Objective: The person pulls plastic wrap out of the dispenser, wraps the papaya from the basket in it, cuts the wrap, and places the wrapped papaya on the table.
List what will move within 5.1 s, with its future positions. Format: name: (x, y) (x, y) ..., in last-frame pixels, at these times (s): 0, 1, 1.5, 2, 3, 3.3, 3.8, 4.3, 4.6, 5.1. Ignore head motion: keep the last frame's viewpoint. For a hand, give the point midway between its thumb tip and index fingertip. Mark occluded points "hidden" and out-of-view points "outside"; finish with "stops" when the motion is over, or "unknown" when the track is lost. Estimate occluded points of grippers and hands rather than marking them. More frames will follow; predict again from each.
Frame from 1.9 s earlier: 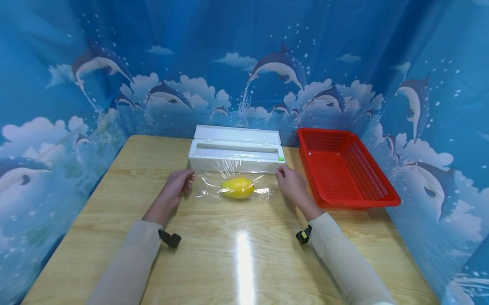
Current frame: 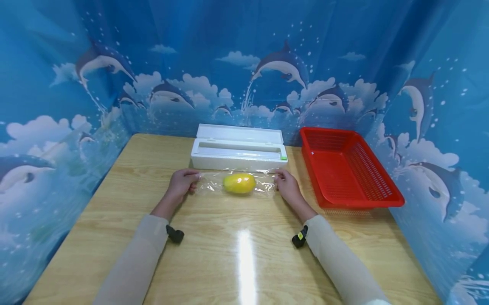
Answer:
clear plastic wrap sheet: (238, 181) (238, 179) (237, 178) (237, 174) stops
left hand: (196, 174) (237, 187) (238, 186) (236, 179) (236, 176) (235, 175) (236, 175) (236, 174) (234, 174) (225, 173)
right hand: (275, 174) (243, 186) (243, 184) (245, 178) (246, 173) stops

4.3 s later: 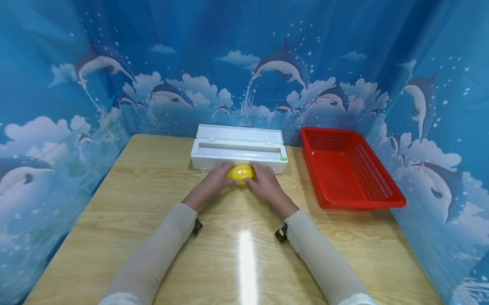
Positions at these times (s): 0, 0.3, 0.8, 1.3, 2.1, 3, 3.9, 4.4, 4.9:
left hand: (236, 174) (234, 174) (225, 173) (226, 176) (254, 161) (280, 157) (285, 159) (282, 158) (264, 157)
right hand: (246, 171) (246, 172) (245, 173) (245, 173) (282, 154) stops

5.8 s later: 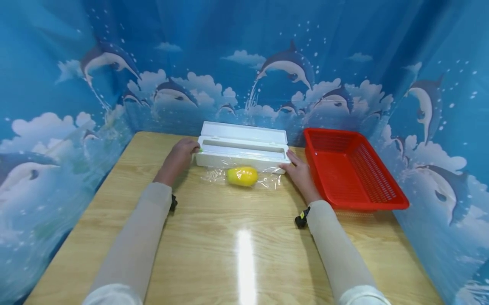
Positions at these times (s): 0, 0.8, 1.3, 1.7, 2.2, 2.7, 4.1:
yellow papaya: (242, 176) (242, 176) (242, 176) (242, 176) (242, 176) (242, 176) (243, 188)
clear plastic wrap sheet: (242, 175) (242, 175) (245, 171) (245, 175) (245, 178) (245, 181) (241, 186)
left hand: (198, 149) (208, 154) (209, 154) (207, 155) (208, 159) (207, 161) (204, 175)
right hand: (283, 156) (280, 158) (279, 161) (280, 163) (281, 168) (280, 176) (270, 200)

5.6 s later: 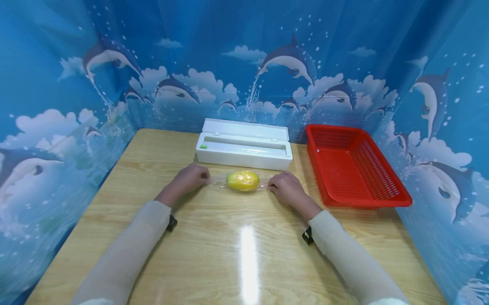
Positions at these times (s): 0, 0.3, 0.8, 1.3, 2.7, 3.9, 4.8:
yellow papaya: (243, 180) (243, 181) (242, 184) (242, 183) (247, 189) (252, 190) (253, 189)
clear plastic wrap sheet: (241, 180) (242, 181) (242, 183) (242, 183) (249, 192) (253, 195) (252, 197)
left hand: (208, 182) (209, 180) (227, 179) (230, 182) (242, 183) (252, 185) (251, 184)
right hand: (268, 187) (268, 186) (252, 178) (246, 182) (254, 187) (260, 204) (258, 207)

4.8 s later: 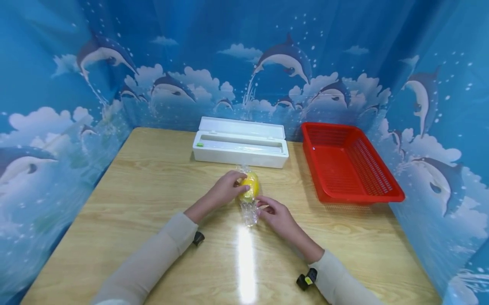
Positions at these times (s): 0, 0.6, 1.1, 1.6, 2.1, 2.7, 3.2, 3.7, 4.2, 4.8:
right hand: (255, 204) (251, 224) (250, 220) (251, 217) (251, 201) (249, 184) (250, 180) stops

